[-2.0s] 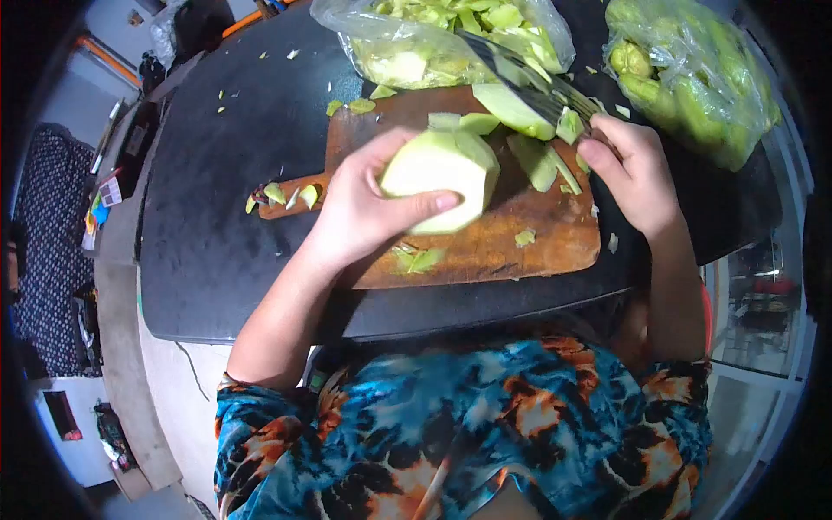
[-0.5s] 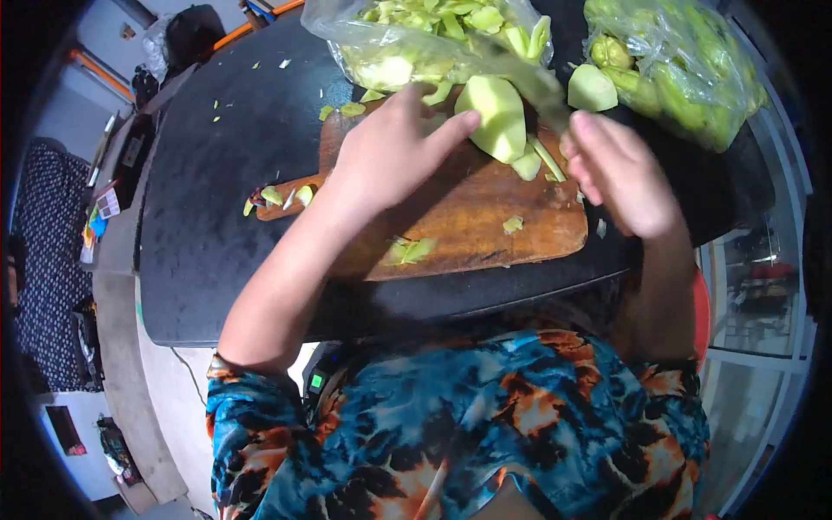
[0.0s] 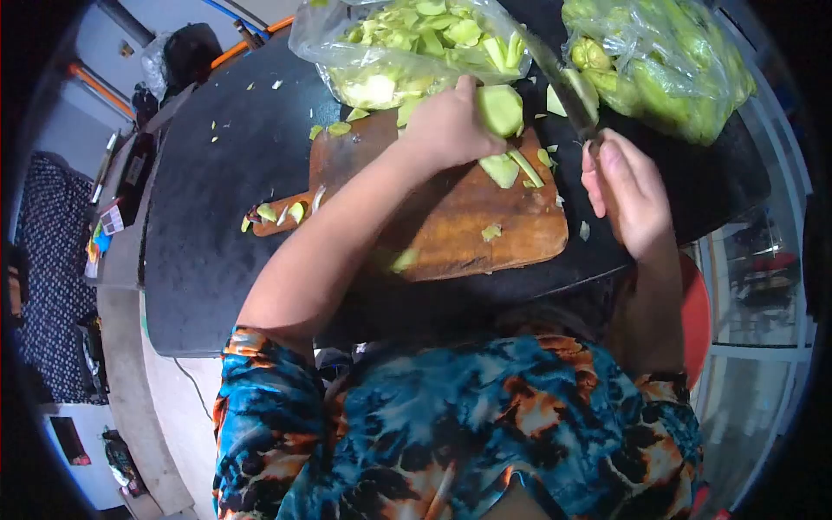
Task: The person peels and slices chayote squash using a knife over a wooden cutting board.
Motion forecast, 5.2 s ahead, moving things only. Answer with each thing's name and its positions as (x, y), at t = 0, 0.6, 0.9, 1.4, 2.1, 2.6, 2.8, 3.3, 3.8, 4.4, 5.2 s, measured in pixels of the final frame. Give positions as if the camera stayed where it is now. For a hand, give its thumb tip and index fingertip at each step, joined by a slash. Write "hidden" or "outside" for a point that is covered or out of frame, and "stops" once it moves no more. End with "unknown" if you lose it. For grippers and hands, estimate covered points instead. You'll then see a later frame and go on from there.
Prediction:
striped cleaver with wooden handle: (562, 88) (400, 226) (474, 75) (552, 59) (544, 74) (518, 41) (463, 41) (443, 87) (391, 237) (431, 145) (475, 85)
large peeled chayote half: (494, 112) (385, 145) (373, 160) (340, 156) (347, 146) (345, 145) (350, 146) (357, 147) (384, 156) (359, 160) (336, 159)
smaller peeled chayote piece: (573, 95) (573, 95) (573, 95) (573, 95) (554, 113) (536, 91) (478, 102) (425, 113) stops
left hand: (501, 144)/(472, 93) (386, 186)/(402, 129) (397, 205)/(395, 136) (294, 138)/(376, 121) (317, 135)/(374, 116) (353, 146)/(379, 122) (368, 155)/(381, 123) (410, 194)/(360, 117) (410, 186)/(376, 127) (406, 184)/(377, 129) (281, 138)/(359, 121)
right hand: (600, 143)/(585, 167) (436, 298)/(465, 245) (484, 125)/(522, 138) (580, 110)/(564, 67) (583, 137)/(560, 100) (528, 101)/(542, 77) (478, 98)/(488, 79) (489, 180)/(498, 157) (421, 307)/(445, 257) (475, 223)/(496, 199) (516, 134)/(513, 150)

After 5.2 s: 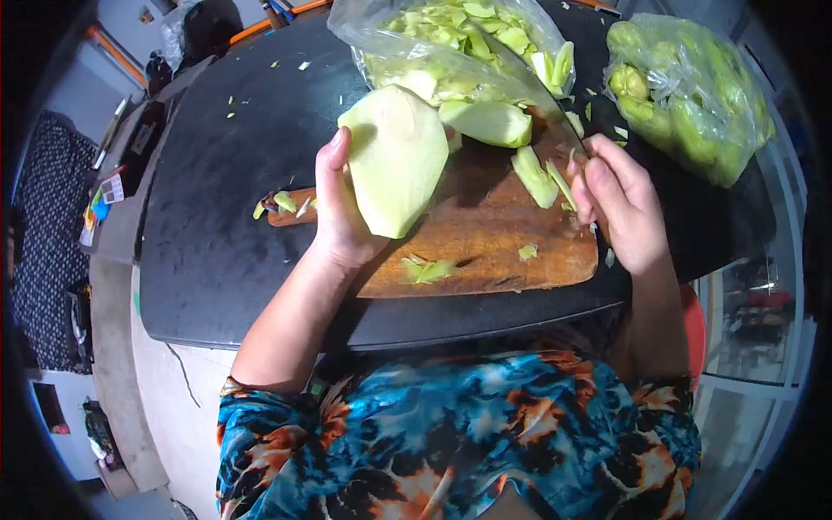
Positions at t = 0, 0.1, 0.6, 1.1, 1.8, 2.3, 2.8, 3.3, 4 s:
striped cleaver with wooden handle: (546, 104) (522, 113) (504, 146) (487, 154) (511, 168) (544, 179) (543, 185) (520, 186) (516, 186)
large peeled chayote half: (395, 159) (400, 155) (401, 156) (398, 175) (409, 186) (421, 210) (428, 221) (420, 208) (423, 206)
left hand: (332, 124)/(414, 118) (357, 137)/(410, 120) (407, 163)/(403, 112) (414, 163)/(408, 125) (431, 180)/(420, 143) (447, 202)/(442, 173) (457, 216)/(452, 184) (439, 178)/(443, 167) (434, 169)/(444, 156)
right hand: (581, 162)/(573, 176) (576, 176)/(565, 192) (561, 191)/(548, 172) (548, 184)/(538, 146) (579, 186)/(552, 159) (603, 187)/(580, 153) (595, 173)/(574, 144) (581, 180)/(547, 163) (572, 180)/(538, 169)

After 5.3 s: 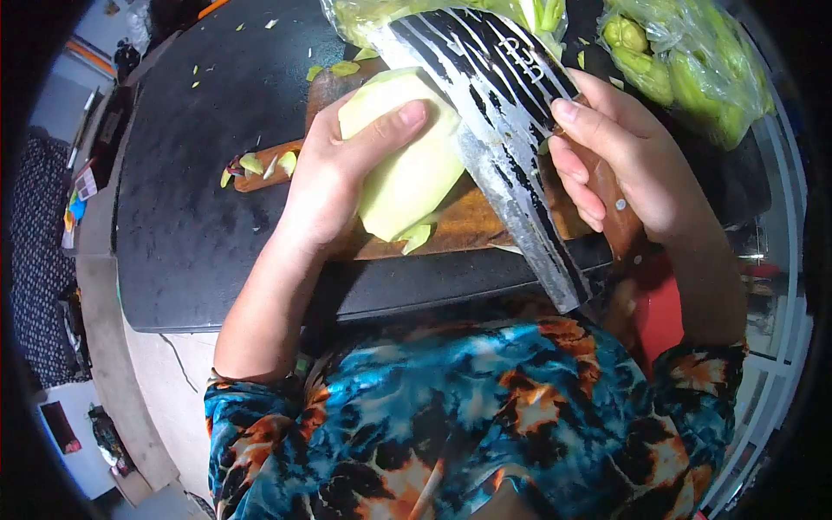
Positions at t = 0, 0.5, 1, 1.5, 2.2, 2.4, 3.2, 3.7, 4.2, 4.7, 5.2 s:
striped cleaver with wooden handle: (501, 123) (487, 133) (473, 118) (499, 103) outside outside outside outside (436, 4) (462, 26) (462, 27)
large peeled chayote half: (403, 153) (404, 153) (384, 141) (397, 130) (463, 17) (465, 31) (566, 24) (565, 29) (561, 40) (566, 76) (571, 72)
left hand: (422, 108)/(428, 101) (415, 102)/(430, 97) (399, 95)/(417, 82) (407, 93)/(419, 71) outside (398, 32)/(442, 24) outside (386, 6)/outside (392, 6)/outside (410, 29)/(406, 7) (419, 31)/(417, 15)
right hand: (561, 101)/(523, 100) (538, 122)/(534, 153) (525, 103)/(489, 92) (570, 91)/(533, 76) (450, 58)/(432, 20) (446, 91)/(435, 11) (545, 45)/outside (541, 52)/outside (551, 58)/outside (605, 29)/(523, 5) (609, 24)/(533, 6)

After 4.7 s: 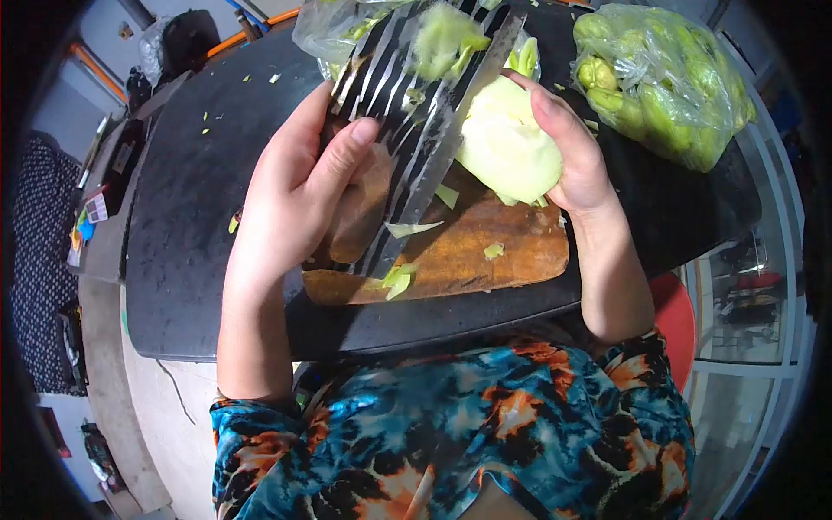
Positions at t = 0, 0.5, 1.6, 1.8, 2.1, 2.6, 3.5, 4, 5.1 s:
striped cleaver with wooden handle: (416, 110) (415, 112) (414, 122) (412, 125) (417, 127) (438, 114) (444, 128) (450, 134) (374, 139)
large peeled chayote half: (510, 140) (510, 139) (505, 144) (503, 145) (511, 142) (534, 128) (524, 141) (526, 137) (449, 149)
left hand: (372, 121)/(374, 94) (379, 124)/(383, 101) (387, 124)/(390, 115) (391, 121)/(394, 117) (385, 125)/(391, 114) (401, 138)/(394, 103) (418, 137)/(420, 125) (432, 137)/(434, 123) (387, 132)/(366, 90)
right hand: (538, 94)/(474, 77) (539, 89)/(479, 81) (525, 91)/(478, 92) (541, 86)/(484, 85) (537, 94)/(482, 90) (572, 91)/(507, 71) (569, 93)/(506, 79) (582, 102)/(512, 79) (448, 184)/(421, 105)

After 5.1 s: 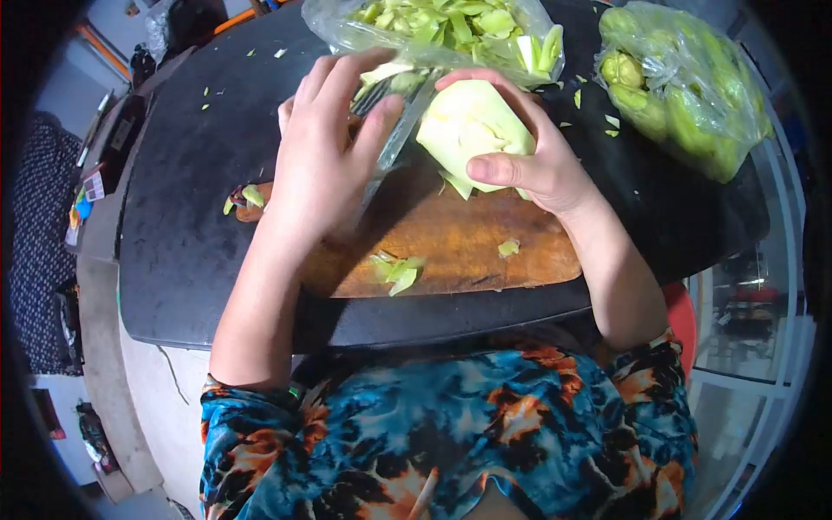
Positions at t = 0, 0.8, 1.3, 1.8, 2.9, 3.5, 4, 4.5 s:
striped cleaver with wooden handle: (387, 117) (397, 91) (400, 98) (333, 204) (536, 95) (483, 122) (517, 140) (539, 162)
large peeled chayote half: (476, 134) (476, 127) (536, 87) (328, 98) (338, 104) (375, 125) (397, 140) (414, 160)
pale chayote core trimming: hidden (458, 177) (456, 164) (441, 179) stops
left hand: (403, 110)/(382, 62) (435, 187)/(438, 155) (446, 182)/(437, 144) (333, 99)/(354, 65) (247, 64)/(340, 45) (314, 79)/(368, 75) (343, 85)/(388, 88) (378, 91)/(417, 113)
right hand: (474, 173)/(444, 82) (500, 101)/(453, 78) (580, 52)/(528, 39) outside (593, 98)/(567, 51) (534, 113)/(511, 94) (575, 125)/(556, 111) (591, 136)/(576, 132)

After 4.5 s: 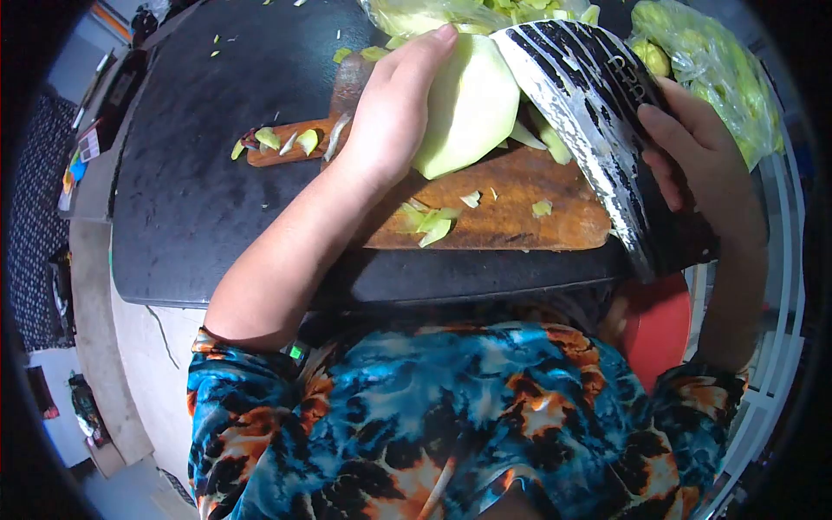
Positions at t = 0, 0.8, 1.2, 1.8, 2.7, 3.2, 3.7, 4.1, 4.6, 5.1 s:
striped cleaver with wooden handle: (591, 123) (582, 137) (591, 147) (563, 143) (564, 153) (541, 148) (510, 146) (501, 137) (657, 60) (499, 119)
large peeled chayote half: (465, 104) (466, 114) (469, 120) (468, 118) (470, 123) (461, 120) (462, 105) (455, 96) (440, 74) (451, 47)
left hand: (439, 28)/(471, 58) (443, 36)/(472, 66) (451, 46)/(476, 76) (441, 46)/(467, 74) (448, 49)/(474, 80) (440, 52)/(462, 77) (428, 36)/(464, 52) (416, 23)/(464, 37) (388, 2)/(442, 20) outside
right hand: (645, 107)/(626, 103) (624, 110)/(608, 117) (629, 118)/(618, 129) (604, 122)/(590, 140) (601, 126)/(594, 149) (575, 124)/(570, 153) (538, 104)/(529, 119) (538, 94)/(524, 117) (699, 38)/(675, 26) (458, 33)/(433, 18)

